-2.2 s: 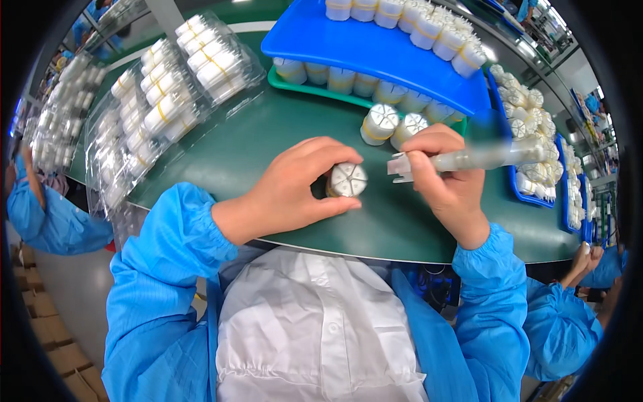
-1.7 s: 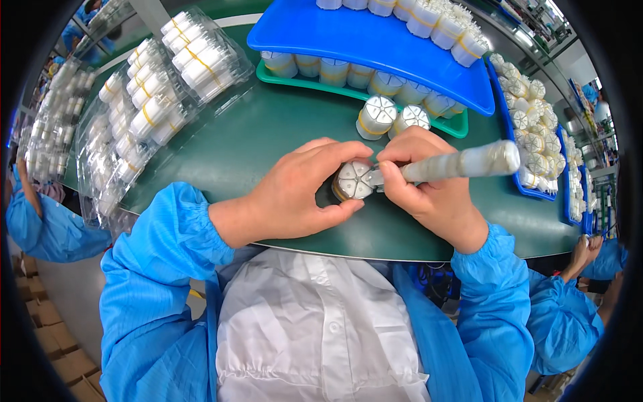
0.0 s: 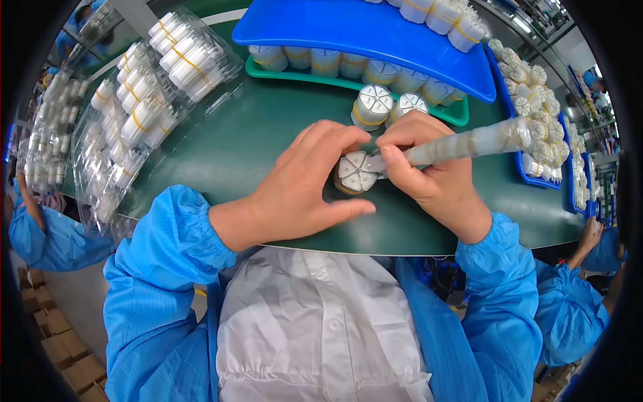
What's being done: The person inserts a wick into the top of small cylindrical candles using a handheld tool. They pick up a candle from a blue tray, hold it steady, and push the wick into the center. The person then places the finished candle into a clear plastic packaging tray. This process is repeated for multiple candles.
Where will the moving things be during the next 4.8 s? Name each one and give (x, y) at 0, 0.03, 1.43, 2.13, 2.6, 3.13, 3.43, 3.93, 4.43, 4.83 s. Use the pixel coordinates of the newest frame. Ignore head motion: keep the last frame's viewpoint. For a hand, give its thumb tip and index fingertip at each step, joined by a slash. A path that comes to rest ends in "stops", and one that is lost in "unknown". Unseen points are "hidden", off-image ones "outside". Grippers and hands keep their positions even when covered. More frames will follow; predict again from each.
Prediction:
translucent tape-wrapped hand tool: (452, 148) (452, 148) (459, 132) (468, 134) (460, 131) (462, 132) (458, 134) (462, 127) stops
white candle with yellow band: (355, 173) (356, 173) (273, 101) stops
white candle with yellow band: (372, 108) (372, 108) (372, 108) (372, 136) (363, 158) (360, 155) (364, 158) stops
left hand: (348, 190)/(364, 135) (347, 190)/(363, 134) (281, 118)/(282, 77) (369, 154)/(376, 108) (362, 178)/(376, 132) (361, 175)/(374, 119) (362, 177)/(382, 121) (366, 177)/(379, 128) (363, 176)/(377, 122) (357, 173)/(374, 117)
right hand: (380, 152)/(385, 150) (380, 152)/(385, 150) (398, 135)/(402, 134) (409, 131)/(412, 131) (398, 136)/(402, 136) (402, 135)/(404, 133) (398, 136)/(401, 135) (402, 132)/(404, 134) stops

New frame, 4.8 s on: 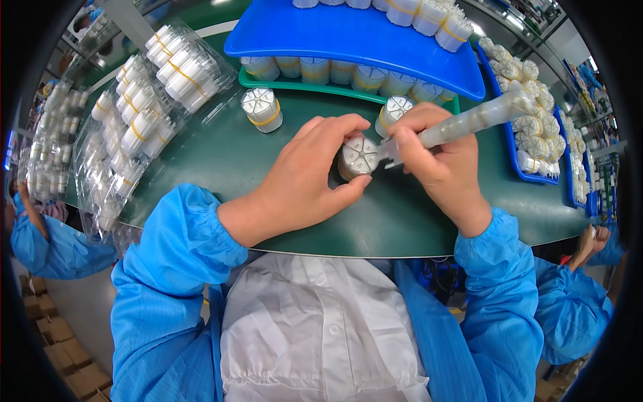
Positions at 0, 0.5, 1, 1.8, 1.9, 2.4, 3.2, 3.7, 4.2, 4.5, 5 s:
translucent tape-wrapped hand tool: (456, 127) (449, 136) (422, 151) (419, 156) (420, 154) (417, 164) (501, 102) (460, 124) (455, 125) (465, 128) (459, 127)
white candle with yellow band: (262, 110) (262, 110) (262, 110) (86, 109) (89, 109) (104, 106) hidden hidden hidden hidden hidden
white candle with yellow band: (358, 159) (355, 164) (234, 135) hidden hidden hidden hidden hidden hidden hidden hidden
white candle with yellow band: (394, 114) (394, 114) (394, 114) (394, 114) (394, 114) (394, 114) (396, 112) (368, 149) (370, 151) (366, 148) (369, 152)
left hand: (350, 177)/(364, 120) (356, 180)/(365, 140) (247, 135)/(236, 84) (93, 107)/(82, 100) (98, 107)/(88, 101) (107, 108)/(108, 102) (397, 129)/(401, 89) (368, 169)/(386, 128) (377, 170)/(384, 125) (372, 167)/(377, 109) (370, 166)/(380, 121)
right hand: (392, 134)/(395, 136) (390, 137)/(395, 138) (366, 163)/(376, 158) (376, 160)/(381, 161) (378, 159)/(383, 159) (375, 164)/(380, 165) (451, 87)/(446, 93) (401, 125)/(405, 125) (394, 130)/(399, 131) stops

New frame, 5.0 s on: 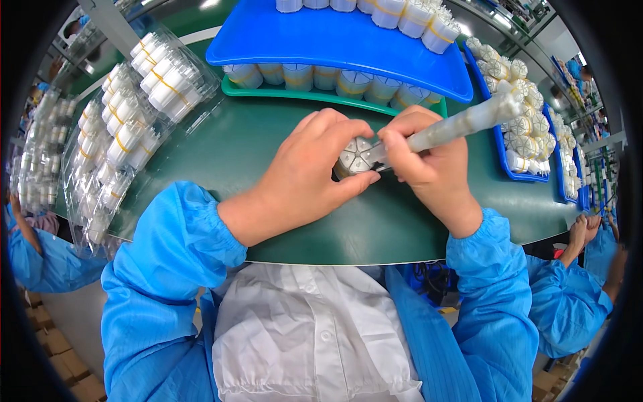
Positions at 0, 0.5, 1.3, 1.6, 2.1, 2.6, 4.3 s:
translucent tape-wrapped hand tool: (446, 131) (444, 134) (448, 129) (442, 130) (417, 138) (397, 143) (440, 135)
white candle with yellow band: (355, 159) (354, 157) (356, 157) (353, 155) (230, 125) (228, 132) (228, 132)
white candle with yellow band: (288, 4) (288, 4) (288, 4) (288, 4) (288, 4) outside (350, 166)
left hand: (355, 172)/(365, 126) (353, 170)/(364, 117) (359, 177)/(369, 121) (362, 179)/(364, 132) (244, 141)/(229, 101) outside (351, 178)/(363, 135)
right hand: (384, 135)/(389, 139) (382, 136)/(388, 140) (390, 130)/(394, 134) (389, 130)/(391, 133) (374, 148)/(378, 149) (360, 155)/(369, 152) (378, 138)/(382, 143)

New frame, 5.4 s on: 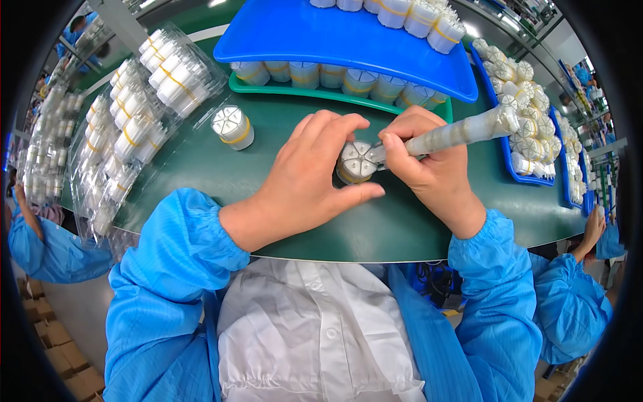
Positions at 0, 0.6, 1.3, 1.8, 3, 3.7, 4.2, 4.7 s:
translucent tape-wrapped hand tool: (444, 138) (441, 131) (423, 139) (433, 134) (398, 157) (378, 187) (369, 164) (405, 162)
white candle with yellow band: (356, 163) (356, 166) (213, 174) (234, 169) hidden hidden hidden hidden
white candle with yellow band: hidden hidden hidden hidden hidden outside outside (326, 127)
left hand: (354, 178)/(364, 120) (359, 192)/(366, 139) (228, 178)/(204, 127) (231, 138)/(213, 114) (127, 64)/(133, 54) (353, 10)/outside outside (324, 143)/(309, 77)
right hand: (382, 140)/(386, 142) (377, 148)/(384, 150) (375, 144)/(381, 148) (390, 135)/(394, 140) (357, 163)/(367, 161) (357, 171)/(368, 171) (357, 163)/(371, 160) (360, 166)/(371, 162)

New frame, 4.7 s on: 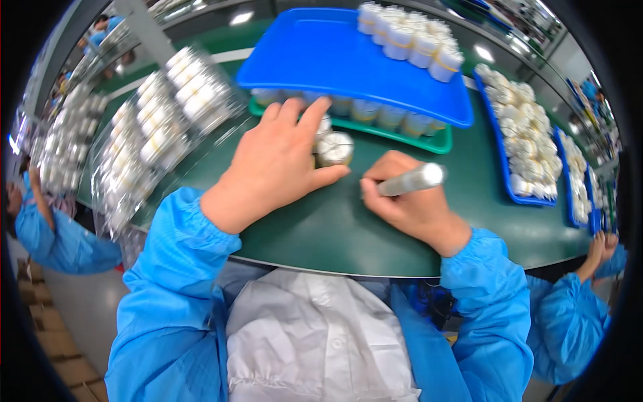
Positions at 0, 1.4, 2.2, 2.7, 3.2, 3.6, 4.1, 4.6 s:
translucent tape-wrapped hand tool: (404, 184) (422, 181) (418, 188) (419, 180) (420, 183) (434, 175) (426, 172) (434, 183)
white candle with yellow band: hidden (328, 214) (332, 214) (334, 212) (334, 212) (310, 206) (268, 187) (231, 170)
white candle with yellow band: hidden (278, 141) (278, 141) (278, 141) (278, 141) (278, 141) (278, 141) (328, 210)
left hand: (333, 165)/(322, 106) (337, 228)/(337, 188) (344, 230)/(345, 182) (340, 230)/(341, 177) (342, 232)/(340, 177) (318, 219)/(311, 183) (284, 150)/(277, 113) (340, 226)/(337, 168)
right hand: (363, 186)/(374, 183) (353, 193)/(361, 193) (353, 191)/(360, 194) (358, 188)/(364, 191) (358, 190)/(363, 191) (371, 178)/(374, 181) stops

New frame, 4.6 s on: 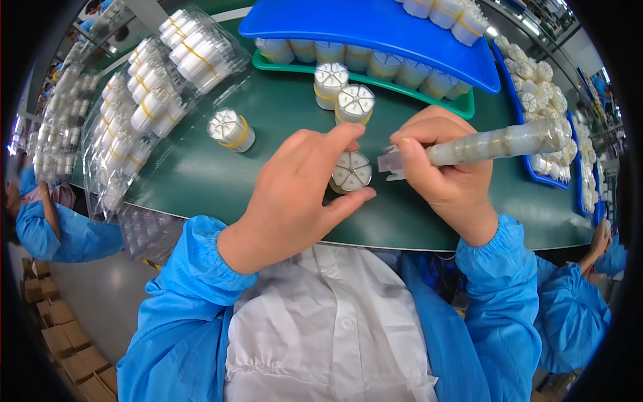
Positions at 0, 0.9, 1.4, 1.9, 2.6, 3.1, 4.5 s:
translucent tape-wrapped hand tool: (472, 148) (458, 146) (464, 146) (464, 145) (460, 151) (463, 156) (450, 149)
white candle with yellow band: (351, 173) (358, 172) (359, 173) (358, 172) (360, 174) (277, 178) hidden
left hand: (360, 192)/(361, 124) (358, 193)/(371, 139) (361, 192)/(370, 134) (360, 192)/(366, 138) (362, 195)/(370, 139) (294, 191)/(284, 148) (91, 94)/(90, 100)
right hand: (396, 142)/(404, 145) (387, 150)/(394, 153) (390, 146)/(398, 148) (390, 146)/(396, 149) (388, 153)/(395, 155) (396, 147)/(403, 151) (400, 143)/(403, 143)

